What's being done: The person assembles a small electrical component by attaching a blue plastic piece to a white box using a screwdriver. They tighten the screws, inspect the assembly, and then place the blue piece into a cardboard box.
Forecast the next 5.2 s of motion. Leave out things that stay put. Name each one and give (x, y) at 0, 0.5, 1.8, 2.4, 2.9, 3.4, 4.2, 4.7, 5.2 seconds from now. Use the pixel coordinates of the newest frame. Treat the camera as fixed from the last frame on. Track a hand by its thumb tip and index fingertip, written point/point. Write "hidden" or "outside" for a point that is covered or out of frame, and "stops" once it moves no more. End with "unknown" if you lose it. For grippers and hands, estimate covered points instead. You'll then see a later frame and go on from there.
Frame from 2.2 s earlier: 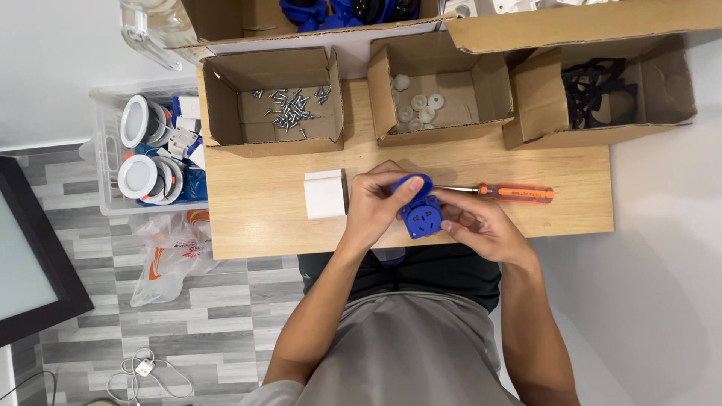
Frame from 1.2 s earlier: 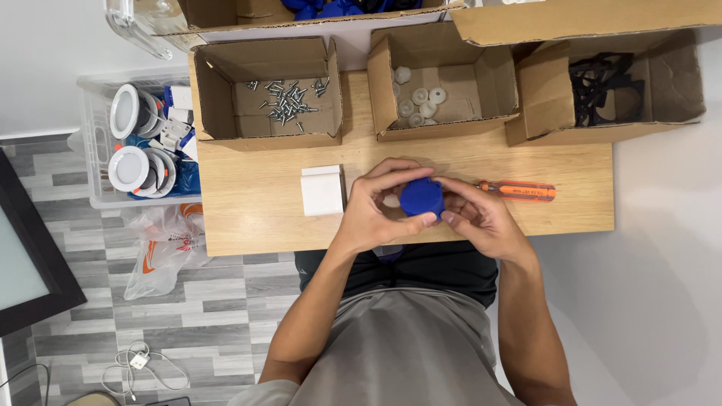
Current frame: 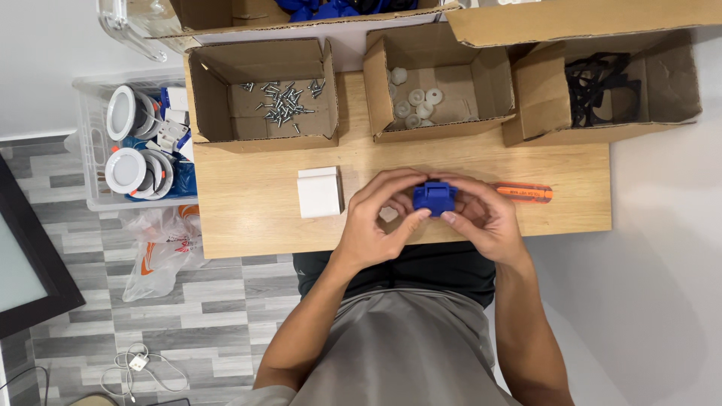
blue socket with flip lid and black back: (434, 197) (438, 196) (439, 188) (440, 194) (438, 196) (434, 197) (421, 211) stops
left hand: (428, 210)/(423, 176) (423, 201)/(425, 193) (426, 199)/(428, 181) (424, 200)/(426, 186) (437, 216)/(431, 178) (443, 222)/(432, 176) (406, 208)/(407, 188) (395, 187)/(400, 191) (422, 212)/(407, 188)
right hand: (444, 217)/(445, 179) (439, 228)/(450, 169) (434, 223)/(445, 157) (449, 211)/(450, 175) (437, 226)/(456, 163) (432, 224)/(453, 164) (421, 233)/(422, 193) (427, 239)/(423, 190) (426, 239)/(426, 182)

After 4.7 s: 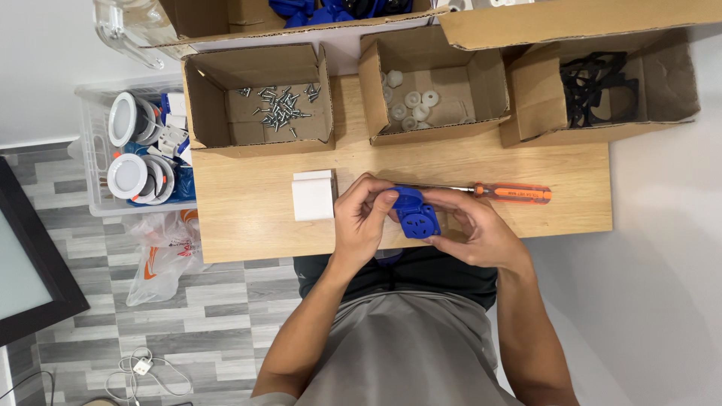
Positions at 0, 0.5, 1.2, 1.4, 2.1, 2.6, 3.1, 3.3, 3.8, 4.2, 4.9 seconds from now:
blue socket with flip lid and black back: (415, 214) (418, 212) (418, 216) (417, 215) (427, 212) (428, 205) (438, 202) (438, 207) (436, 206) (433, 204) (431, 210)
left hand: (392, 189)/(397, 193) (418, 214)/(404, 190) (411, 207)/(392, 221) (410, 207)/(391, 222) (436, 239)/(404, 213) (432, 231)/(409, 196) (432, 218)/(420, 187) (423, 213)/(423, 201) (418, 210)/(423, 211) (415, 207)/(418, 212) (416, 210)/(423, 190)
right hand: (425, 241)/(421, 191) (424, 241)/(423, 184) (425, 239)/(436, 207) (424, 242)/(435, 202) (431, 242)/(438, 186) (443, 226)/(437, 172) (440, 224)/(445, 183) (436, 226)/(440, 205) (436, 242)/(448, 178) (440, 234)/(445, 170) (429, 238)/(436, 178)

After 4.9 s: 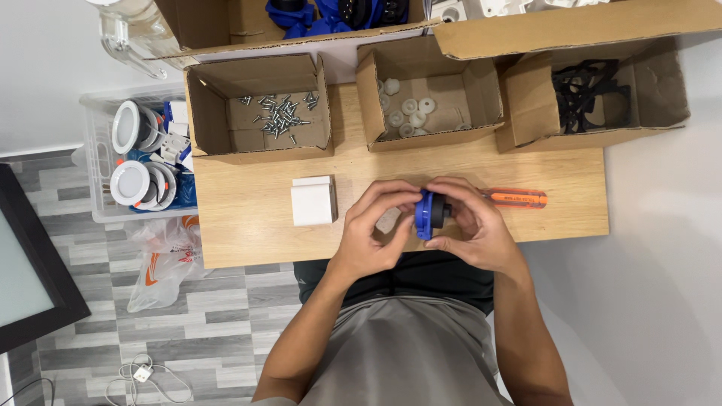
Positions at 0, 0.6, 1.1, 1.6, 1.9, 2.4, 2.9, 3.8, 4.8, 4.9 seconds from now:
blue socket with flip lid and black back: (430, 214) (436, 211) (429, 220) (437, 226) (396, 163) (260, 12) (229, 36) stops
white plastic housing box: (314, 201) (314, 201) (314, 201) (314, 201) (314, 201) (314, 201) (307, 198) (380, 185) (377, 193) (379, 194)
left hand: (415, 214)/(421, 195) (431, 228)/(431, 193) (440, 251)/(421, 200) (442, 261)/(430, 203) (411, 217)/(372, 132) outside (327, 244)/(296, 186) (385, 246)/(366, 202) (382, 256)/(359, 198) (384, 261)/(359, 205)
right hand: (428, 242)/(434, 183) (457, 223)/(434, 185) (446, 225)/(428, 202) (461, 207)/(430, 208) (447, 214)/(421, 213) (436, 216)/(421, 213) (432, 214)/(418, 209) (389, 200)/(378, 182) (387, 235)/(389, 169) (389, 228)/(388, 168)

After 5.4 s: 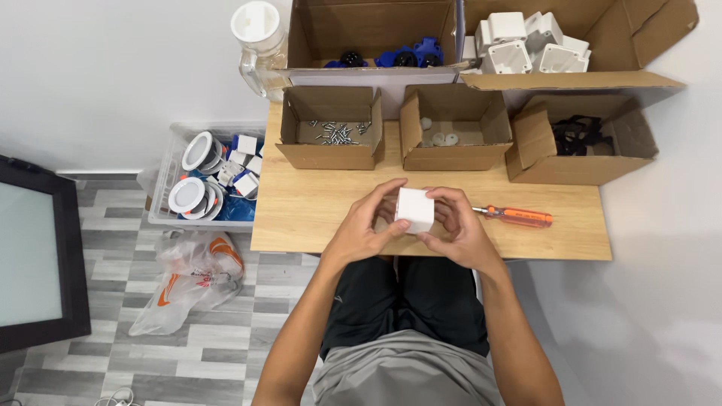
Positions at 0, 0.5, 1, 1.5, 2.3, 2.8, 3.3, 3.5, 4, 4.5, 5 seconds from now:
left hand: (409, 224)/(405, 181) (410, 235)/(409, 200) (413, 232)/(406, 181) (413, 229)/(407, 184) (410, 237)/(403, 199) (410, 229)/(406, 188) (412, 233)/(405, 182) (414, 234)/(406, 182) (407, 232)/(410, 194) (413, 236)/(406, 184) (410, 234)/(408, 196)
right hand: (417, 239)/(429, 194) (420, 234)/(426, 187) (423, 228)/(426, 185) (416, 240)/(426, 191) (419, 233)/(425, 188) (414, 243)/(423, 193) (427, 228)/(427, 190) (420, 235)/(426, 197) (424, 227)/(430, 184) (419, 239)/(428, 189) (428, 228)/(423, 192)

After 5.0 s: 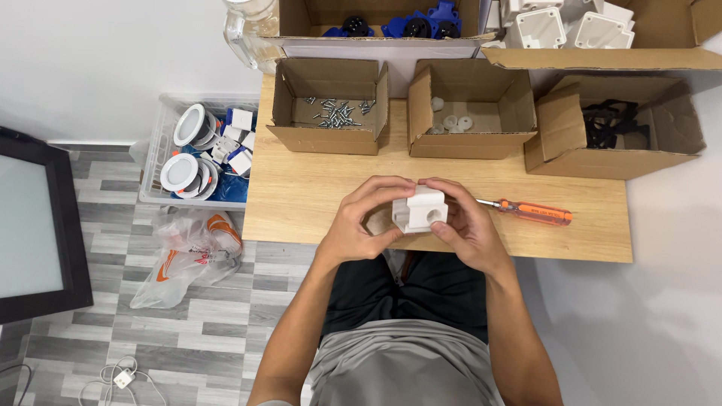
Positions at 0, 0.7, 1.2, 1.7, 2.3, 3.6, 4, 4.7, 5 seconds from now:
white plastic housing box: (420, 210) (419, 205) (420, 206) (417, 205) (414, 201) outside outside stops
left hand: (414, 232)/(414, 190) (417, 236)/(410, 179) (419, 236)/(413, 179) (412, 229)/(407, 177) (409, 226)/(412, 190) (419, 222)/(415, 196) (411, 222)/(407, 200) (196, 179)/(202, 175) (236, 158)/(220, 149)
right hand: (433, 224)/(430, 183) (426, 233)/(438, 178) (429, 225)/(436, 177) (423, 234)/(436, 198) (425, 231)/(436, 192) outside (530, 113)/(541, 127) (456, 215)/(460, 227) (461, 220)/(463, 232)

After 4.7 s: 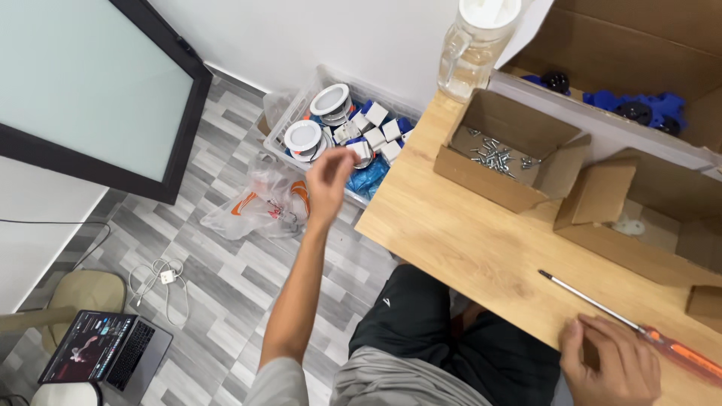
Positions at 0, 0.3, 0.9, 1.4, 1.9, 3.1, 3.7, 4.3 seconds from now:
assembled white box with blue socket: (359, 150) (359, 150) (353, 132) (361, 140) (510, 281) (539, 301) (539, 304) (534, 300)
left hand: (349, 158)/(354, 156) (361, 143)/(350, 130) (363, 156)/(364, 136) (365, 160)/(360, 114) (510, 308)/(521, 250) (531, 325)/(549, 272) stops
right hand: (583, 311)/(580, 325) (583, 317)/(577, 330) (592, 317)/(579, 324) (591, 326)/(586, 336) (562, 332)/(575, 328) (549, 328)/(547, 324) (537, 323)/(546, 305) (544, 320)/(543, 314)

